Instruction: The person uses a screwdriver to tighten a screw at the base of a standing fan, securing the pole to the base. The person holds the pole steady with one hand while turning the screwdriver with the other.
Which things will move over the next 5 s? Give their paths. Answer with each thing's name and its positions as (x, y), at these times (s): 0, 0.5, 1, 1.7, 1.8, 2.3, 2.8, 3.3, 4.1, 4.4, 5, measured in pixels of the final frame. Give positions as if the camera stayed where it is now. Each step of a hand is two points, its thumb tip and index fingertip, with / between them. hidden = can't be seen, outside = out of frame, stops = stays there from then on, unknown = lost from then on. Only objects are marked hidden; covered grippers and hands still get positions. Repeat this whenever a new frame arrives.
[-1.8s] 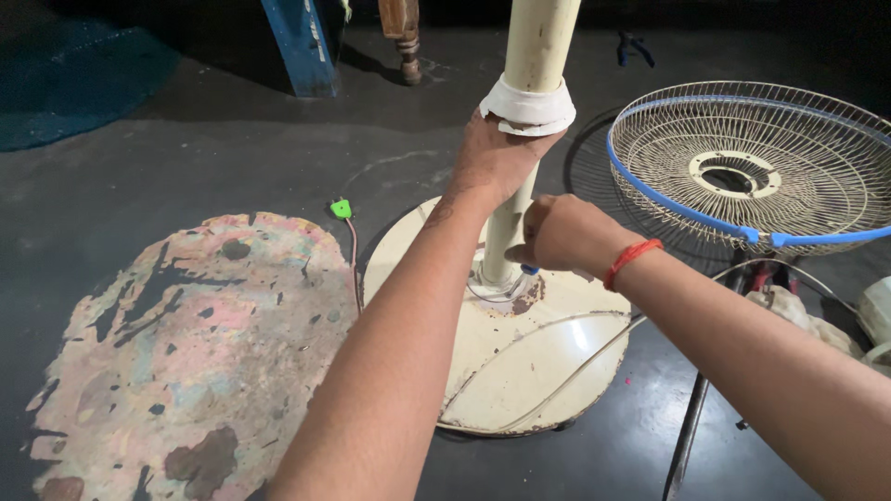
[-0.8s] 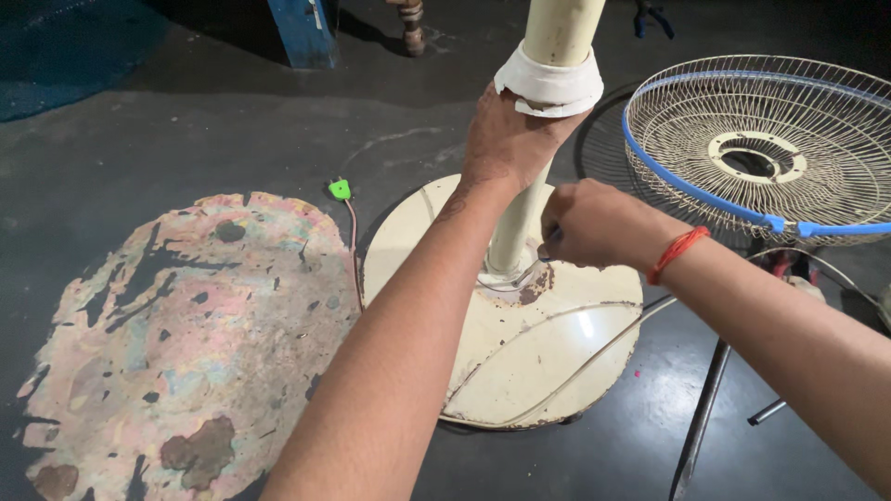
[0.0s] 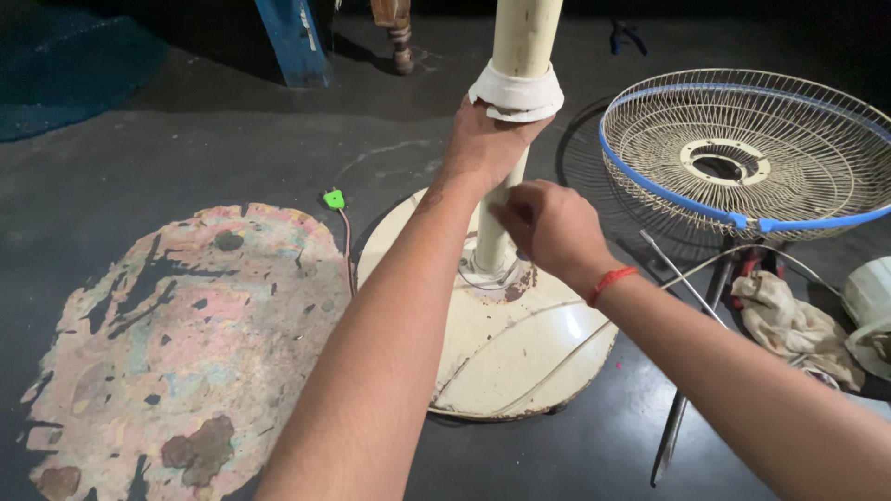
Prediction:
right hand: (494, 211)/(515, 217) (550, 176)/(545, 225) (544, 179)/(563, 225) (546, 160)/(536, 198) (550, 166)/(531, 203) (554, 175)/(535, 226) (528, 194)/(549, 235) (506, 193)/(503, 228) (525, 248)/(536, 250) (528, 251)/(530, 246) (536, 254)/(520, 244)

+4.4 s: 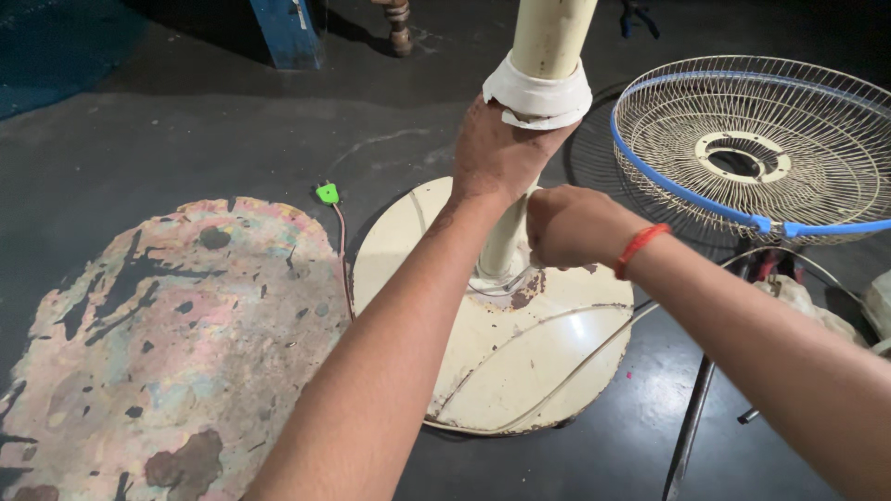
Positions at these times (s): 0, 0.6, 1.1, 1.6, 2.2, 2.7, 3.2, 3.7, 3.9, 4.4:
right hand: (548, 256)/(548, 250) (555, 260)/(538, 248) (534, 249)/(566, 253) (529, 252)/(543, 237) (527, 255)/(535, 249) (506, 235)/(528, 236) (563, 167)/(562, 220) (550, 175)/(567, 219) (530, 206)/(534, 237) (518, 243)/(537, 251)

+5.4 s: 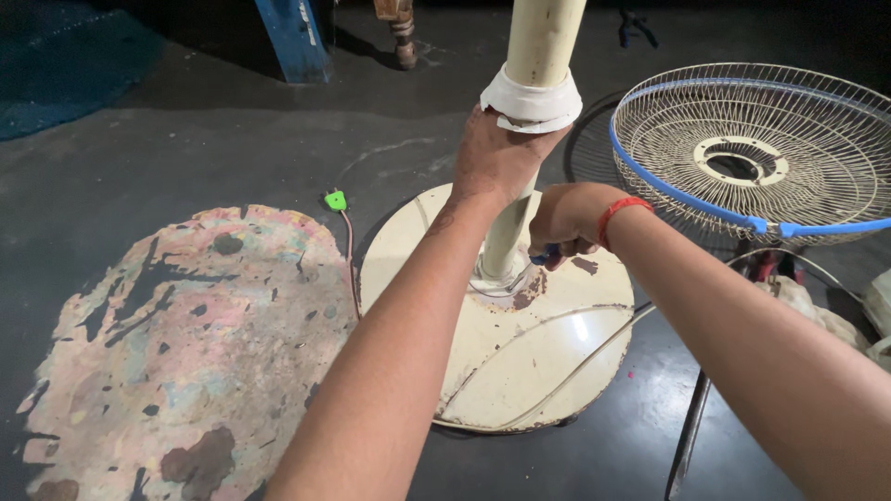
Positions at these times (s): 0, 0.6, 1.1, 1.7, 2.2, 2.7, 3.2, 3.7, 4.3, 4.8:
blue-handled screwdriver: (543, 256) (534, 265) (531, 262) (545, 258) (548, 258) (537, 265) (530, 265) (535, 265) (547, 262) (531, 271)
left hand: (578, 120)/(540, 92) (578, 124)/(542, 92) (577, 124)/(547, 95) (579, 123)/(546, 91) (583, 130)/(551, 96) (594, 131)/(579, 101) (596, 135)/(581, 101) (589, 133)/(568, 100) (579, 133)/(552, 103) (583, 137)/(544, 103)
right hand: (536, 251)/(548, 262) (540, 262)/(539, 257) (541, 256)/(530, 253) (539, 254)/(538, 248) (537, 254)/(546, 249) (540, 263)/(549, 247) (547, 262)/(550, 260) (538, 263)/(541, 255) (541, 255)/(548, 255) (547, 260)/(548, 259)

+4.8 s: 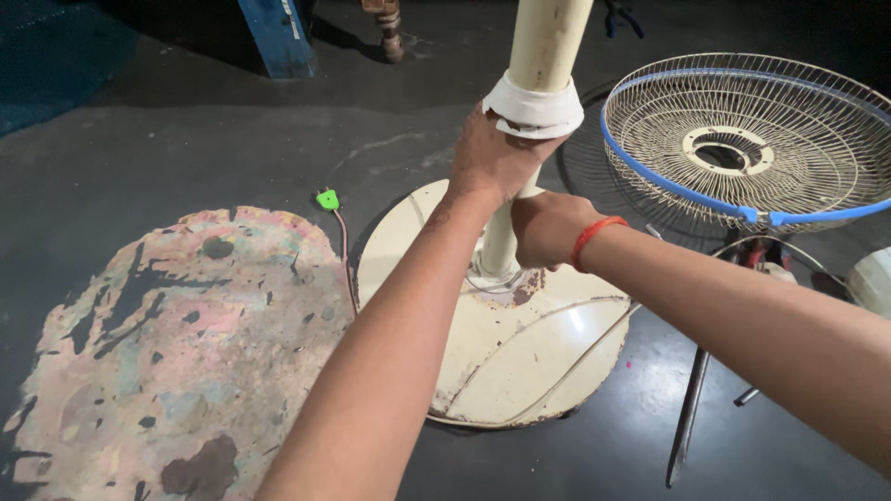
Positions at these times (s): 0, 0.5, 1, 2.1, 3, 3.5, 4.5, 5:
right hand: (541, 255)/(541, 254) (537, 265)/(533, 255) (519, 258)/(489, 256) (535, 246)/(537, 247) (534, 258)/(533, 241) (529, 250)/(537, 251) (531, 242)/(524, 235) (539, 256)/(533, 240)

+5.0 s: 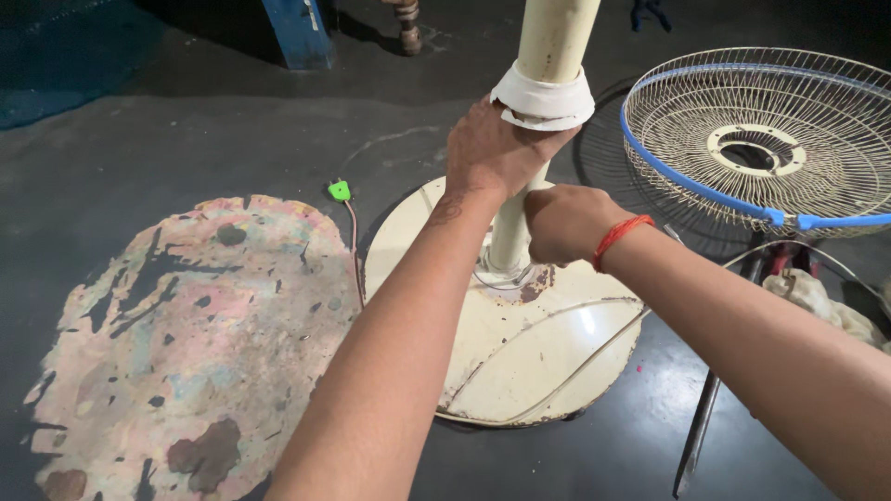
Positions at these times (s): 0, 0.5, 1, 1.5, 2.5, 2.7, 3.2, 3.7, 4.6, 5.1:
left hand: (588, 127)/(532, 95) (583, 126)/(543, 97) (580, 129)/(534, 92) (582, 123)/(521, 97) (585, 125)/(534, 107) (586, 130)/(536, 109) (586, 128)/(539, 98) (587, 126)/(535, 87) (586, 124)/(539, 92) (588, 127)/(553, 92)
right hand: (546, 250)/(541, 233) (554, 258)/(540, 245) (557, 250)/(544, 243) (539, 243)/(554, 238) (551, 249)/(546, 233) (546, 250)/(538, 230) (551, 241)/(551, 242) (531, 230)/(556, 223) (529, 197)/(537, 235) (545, 188)/(564, 223)

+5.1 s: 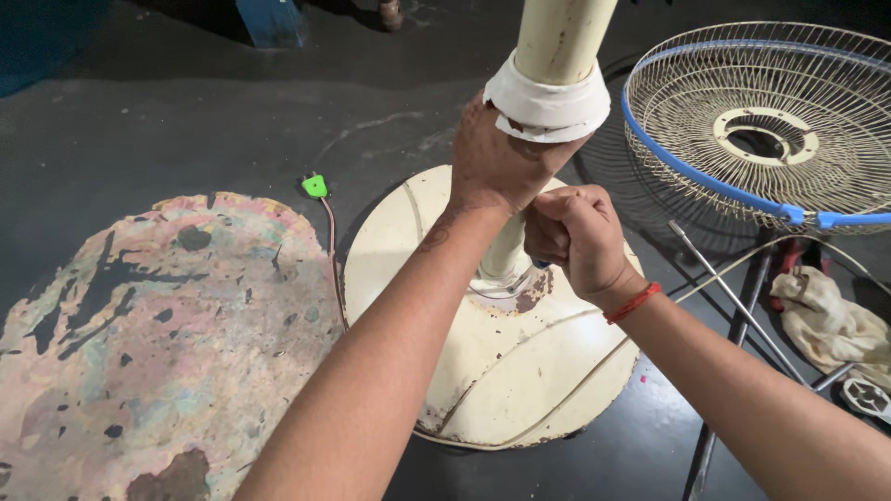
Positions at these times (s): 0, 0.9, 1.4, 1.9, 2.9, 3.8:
blue-handled screwdriver: (540, 262) (517, 271) (531, 268) (524, 272) (556, 268) (542, 269)
left hand: (593, 132)/(553, 91) (584, 130)/(525, 80) (588, 131)/(535, 90) (593, 133)/(547, 91) (584, 141)/(534, 99) (588, 138)/(533, 90)
right hand: (545, 200)/(566, 239) (519, 208)/(502, 239) (529, 195)/(534, 248) (528, 201)/(545, 250) (546, 262)/(563, 276) (559, 259)/(545, 258)

